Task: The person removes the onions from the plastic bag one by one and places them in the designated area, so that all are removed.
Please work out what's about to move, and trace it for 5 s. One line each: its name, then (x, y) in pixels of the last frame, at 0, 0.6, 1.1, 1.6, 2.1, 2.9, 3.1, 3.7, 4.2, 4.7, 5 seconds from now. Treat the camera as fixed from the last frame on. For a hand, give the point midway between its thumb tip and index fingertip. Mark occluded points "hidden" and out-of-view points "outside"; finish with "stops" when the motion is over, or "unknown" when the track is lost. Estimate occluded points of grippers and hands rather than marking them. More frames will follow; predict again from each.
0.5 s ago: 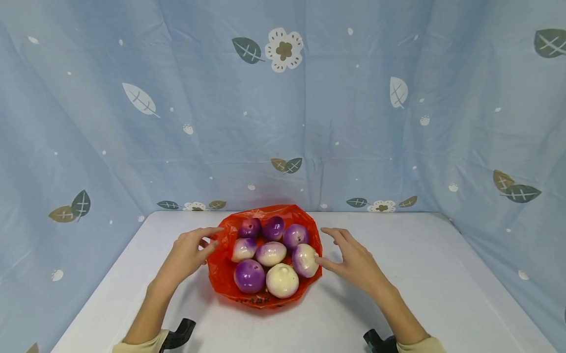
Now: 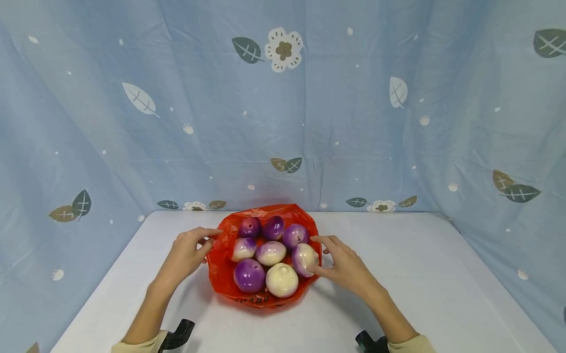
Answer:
white and purple onion: (305, 260) (305, 260) (305, 260) (305, 259) (305, 259) (308, 251) (311, 247) (322, 240) (330, 239) (334, 239) (335, 239)
right hand: (309, 257) (303, 262) (303, 263) (302, 263) (302, 264) (306, 256) (310, 252) (320, 244) (328, 242) (332, 243) (333, 242)

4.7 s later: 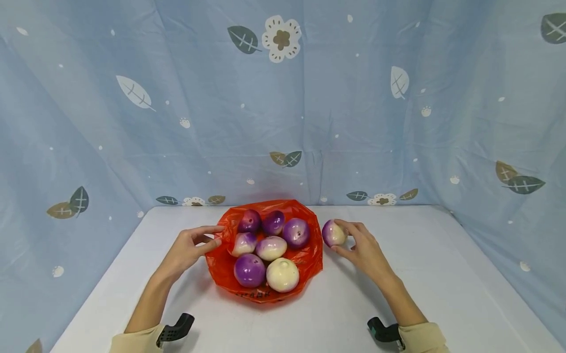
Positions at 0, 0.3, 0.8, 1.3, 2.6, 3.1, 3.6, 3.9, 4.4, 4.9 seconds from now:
right hand: (333, 237) (334, 237) (335, 236) (334, 233) (336, 231) (327, 232) (312, 245) (303, 252) (288, 270) (284, 273)

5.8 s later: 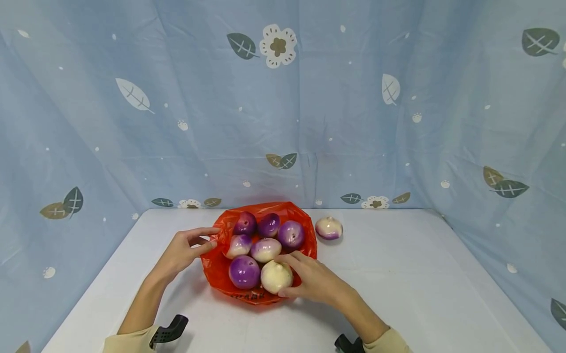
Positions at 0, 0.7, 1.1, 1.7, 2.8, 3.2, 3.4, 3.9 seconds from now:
white onion: (277, 277) (278, 277) (279, 277) (284, 273) (297, 258) (304, 251) (308, 247) (320, 238)
right hand: (274, 279) (274, 279) (276, 280) (281, 276) (297, 263) (304, 256) (308, 253) (319, 243)

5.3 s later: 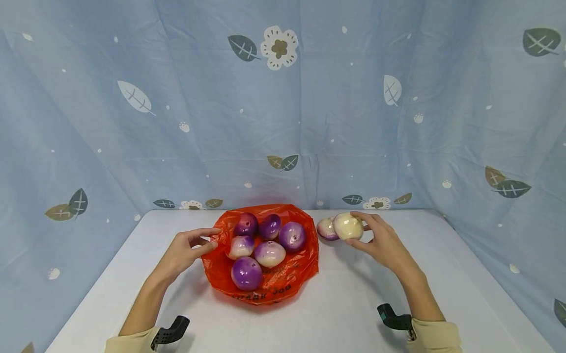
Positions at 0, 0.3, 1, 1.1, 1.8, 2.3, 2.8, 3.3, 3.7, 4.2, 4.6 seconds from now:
white onion: (348, 227) (352, 226) (359, 228) (360, 230) (361, 234) stops
right hand: (349, 231) (353, 229) (360, 230) (361, 230) (361, 234) (361, 234) (362, 233) (364, 234) (363, 230) (360, 228) (351, 228)

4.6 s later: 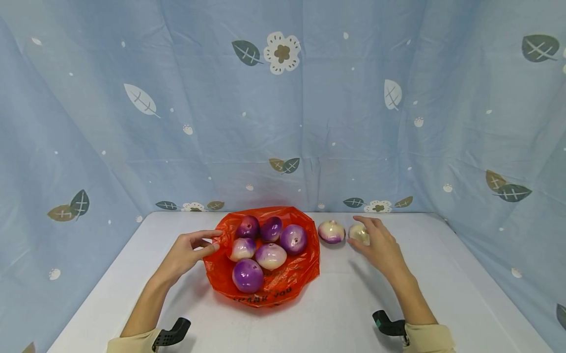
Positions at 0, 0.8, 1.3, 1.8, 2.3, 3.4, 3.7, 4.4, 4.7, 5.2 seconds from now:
right hand: (352, 231) (331, 239) (323, 244) (312, 246) (301, 244) (291, 243) stops

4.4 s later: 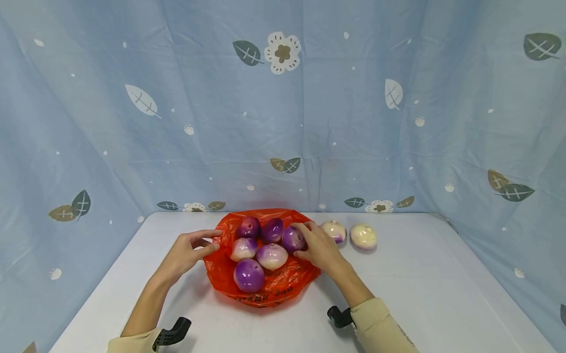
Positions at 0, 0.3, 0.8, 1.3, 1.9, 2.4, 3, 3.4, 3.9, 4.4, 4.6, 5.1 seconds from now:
purple onion: (294, 239) (295, 240) (297, 240) (298, 240) (307, 240) (323, 237) (337, 233) (347, 230) (364, 226) (383, 227) (387, 228) (392, 232)
right hand: (290, 241) (291, 242) (292, 243) (295, 243) (303, 244) (321, 241) (337, 237) (347, 234) (366, 229) (386, 229) (389, 230) (393, 234)

